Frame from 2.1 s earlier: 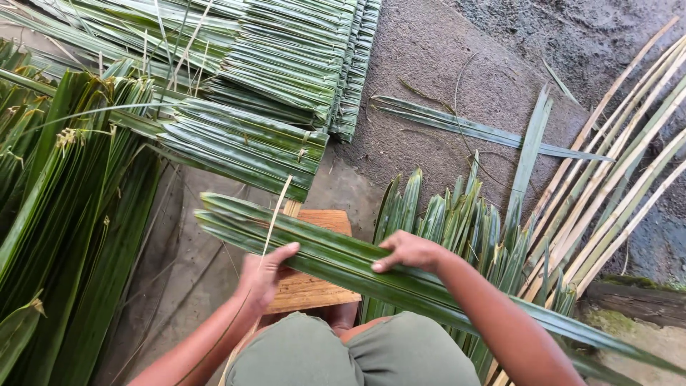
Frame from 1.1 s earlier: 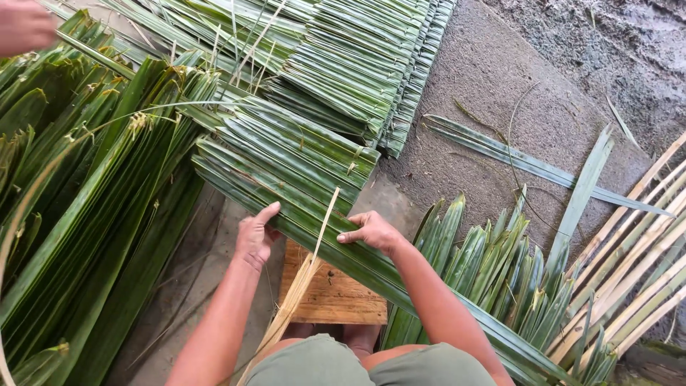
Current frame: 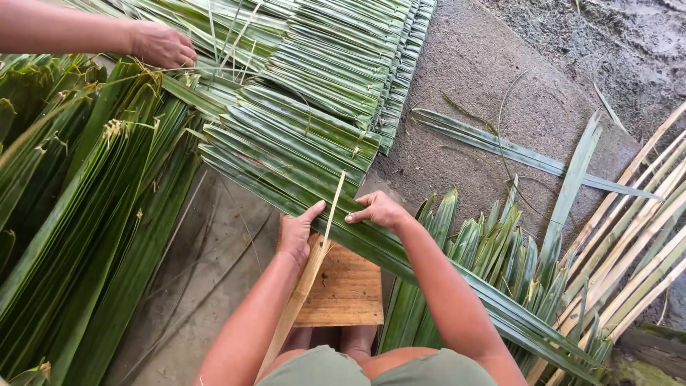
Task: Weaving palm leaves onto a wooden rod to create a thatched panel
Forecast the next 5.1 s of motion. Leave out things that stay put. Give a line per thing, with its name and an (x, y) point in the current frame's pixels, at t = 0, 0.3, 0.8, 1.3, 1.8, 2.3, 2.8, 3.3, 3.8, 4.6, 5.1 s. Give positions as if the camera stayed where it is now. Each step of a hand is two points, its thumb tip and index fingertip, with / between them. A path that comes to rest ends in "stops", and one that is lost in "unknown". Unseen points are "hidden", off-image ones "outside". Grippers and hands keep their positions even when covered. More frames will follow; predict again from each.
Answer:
bunch of long green palm leaves: (349, 236) (350, 237) (350, 238) (349, 237) (352, 240) (344, 226) (337, 222) (323, 220) (311, 211) (297, 196) (271, 181)
partly woven thatch panel on a wooden rod: (305, 139) (305, 139) (305, 139) (305, 139) (305, 139) (305, 139) (305, 139) (305, 139) (305, 139) (306, 131) (287, 145)
left hand: (328, 204)/(313, 198) (329, 206)/(317, 202) (330, 206)/(318, 205) (329, 207)/(316, 204) (326, 207)/(312, 202) (326, 207)/(308, 198) (322, 206)/(304, 197) (320, 205)/(307, 202) (316, 201)/(306, 201) (272, 202)/(287, 195) (222, 143)/(193, 145)
right hand: (346, 223)/(347, 212) (347, 224)/(348, 213) (346, 225)/(347, 215) (347, 225)/(348, 214) (344, 227)/(349, 214) (355, 238)/(371, 222) (342, 221)/(360, 217) (323, 207)/(344, 221) (320, 204)/(330, 205) (335, 207)/(340, 202) (348, 201)/(351, 199)

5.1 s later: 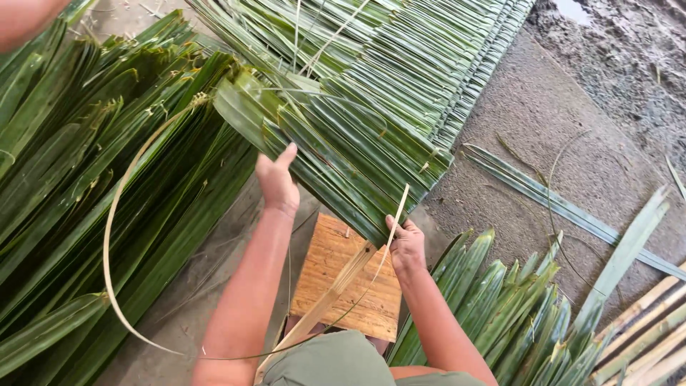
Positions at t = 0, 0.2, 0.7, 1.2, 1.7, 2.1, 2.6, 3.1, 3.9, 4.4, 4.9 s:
bunch of long green palm leaves: (327, 182) (329, 183) (310, 176) (319, 181) (314, 187) (316, 184) (313, 183) (314, 184) (313, 185) (314, 182) (320, 183)
left hand: (298, 139)/(270, 136) (314, 139)/(283, 117) (305, 180)/(305, 178) (373, 211)/(356, 204) (370, 209)/(350, 205) (371, 210)/(353, 204) (367, 210)/(348, 205) stops
right hand: (392, 218)/(394, 216) (391, 217)/(392, 215) (379, 221)/(382, 219) (378, 220)/(384, 217) (384, 212)/(386, 212) (389, 212)/(388, 215) (386, 211)/(387, 213) (383, 213)/(382, 212) (402, 220)/(390, 223) (381, 240)/(373, 247) (389, 233)/(397, 216)

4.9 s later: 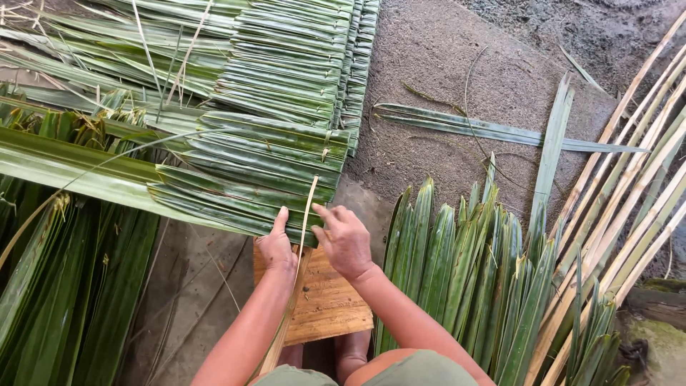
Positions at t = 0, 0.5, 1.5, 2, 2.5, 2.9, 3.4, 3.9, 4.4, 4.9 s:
right hand: (312, 225)/(313, 206) (308, 217)/(308, 202) (309, 210)/(311, 203) (310, 209)/(310, 202) (311, 214)/(312, 173) (313, 212)/(311, 177) (310, 192)/(317, 178) (318, 200)/(323, 175) (315, 198)/(316, 173) (322, 210)/(318, 214)

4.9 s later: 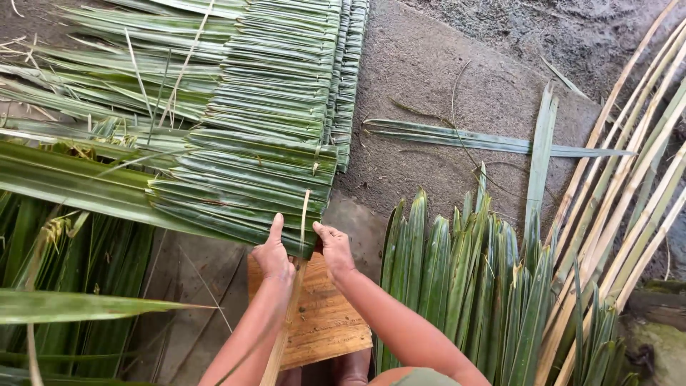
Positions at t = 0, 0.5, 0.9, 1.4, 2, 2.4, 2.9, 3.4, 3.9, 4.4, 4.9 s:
left hand: (281, 210)/(270, 219) (286, 208)/(274, 216) (283, 215)/(274, 224) (289, 206)/(280, 216) (287, 201)/(278, 210) (280, 202)/(273, 215) (284, 202)/(276, 210) (285, 202)/(273, 210) (276, 197)/(278, 208) (274, 199)/(269, 203) (279, 207)/(275, 209)
right hand: (316, 225)/(312, 229) (318, 216)/(314, 222) (297, 258)/(302, 255) (305, 243)/(307, 247) (297, 213)/(305, 197) (314, 205)/(310, 200) (266, 205)/(271, 180) (273, 203)/(271, 180) (273, 197)/(270, 190) (333, 191)/(324, 201) (303, 201)/(305, 196)

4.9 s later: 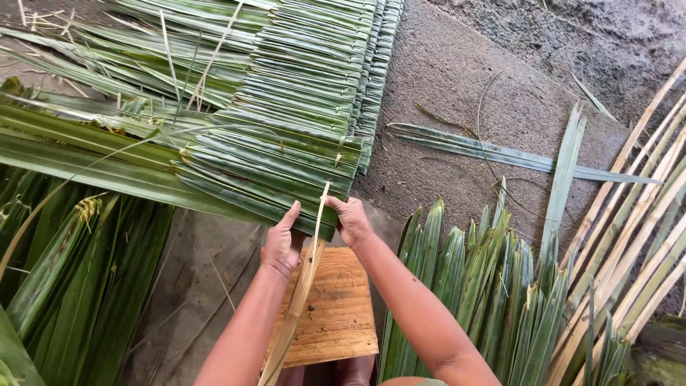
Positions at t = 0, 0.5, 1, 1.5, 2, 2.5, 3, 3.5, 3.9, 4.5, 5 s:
partly woven thatch panel on a wooden rod: (284, 154) (300, 142) (290, 154) (290, 156) (287, 150) (286, 145) (288, 152) (286, 152) (281, 155) stops
left hand: (301, 204)/(296, 205) (307, 208)/(299, 201) (311, 193)/(299, 202) (319, 197)/(303, 204) (317, 191)/(302, 196) (317, 192)/(305, 196) (316, 194)/(300, 197) (313, 193)/(301, 199) (311, 193)/(298, 201) (316, 197)/(299, 205) (316, 196)/(302, 202)
right hand: (323, 200)/(326, 195) (342, 202)/(342, 197) (330, 203)/(331, 200) (344, 196)/(335, 199) (324, 200)/(327, 195) (375, 167)/(357, 170) (311, 263)/(316, 258) (328, 198)/(330, 196) (319, 200)/(323, 197) (319, 199)/(324, 199) (287, 161)/(289, 150)

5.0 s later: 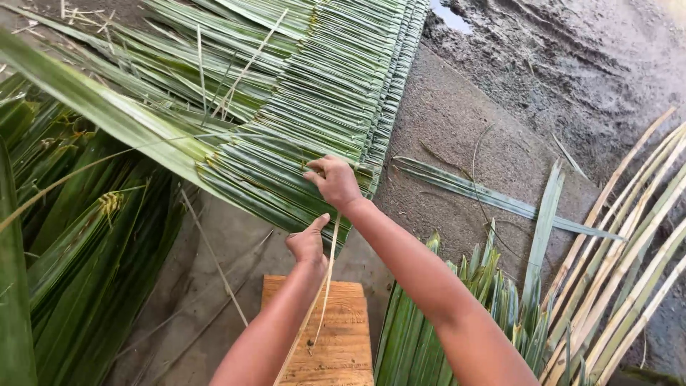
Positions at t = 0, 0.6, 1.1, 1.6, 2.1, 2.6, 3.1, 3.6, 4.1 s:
thin pale stitching strip: (334, 238) (329, 231) (326, 231) (330, 226) (326, 225) (318, 227) (323, 220) (312, 220) (314, 215)
right hand: (305, 176)/(307, 166) (311, 140)/(314, 140) (341, 213)/(344, 214) (342, 209)/(344, 211) (339, 210)/(342, 214) (335, 213)/(338, 212) (347, 224)/(350, 221) (346, 244)/(344, 246) (342, 219)/(339, 207)

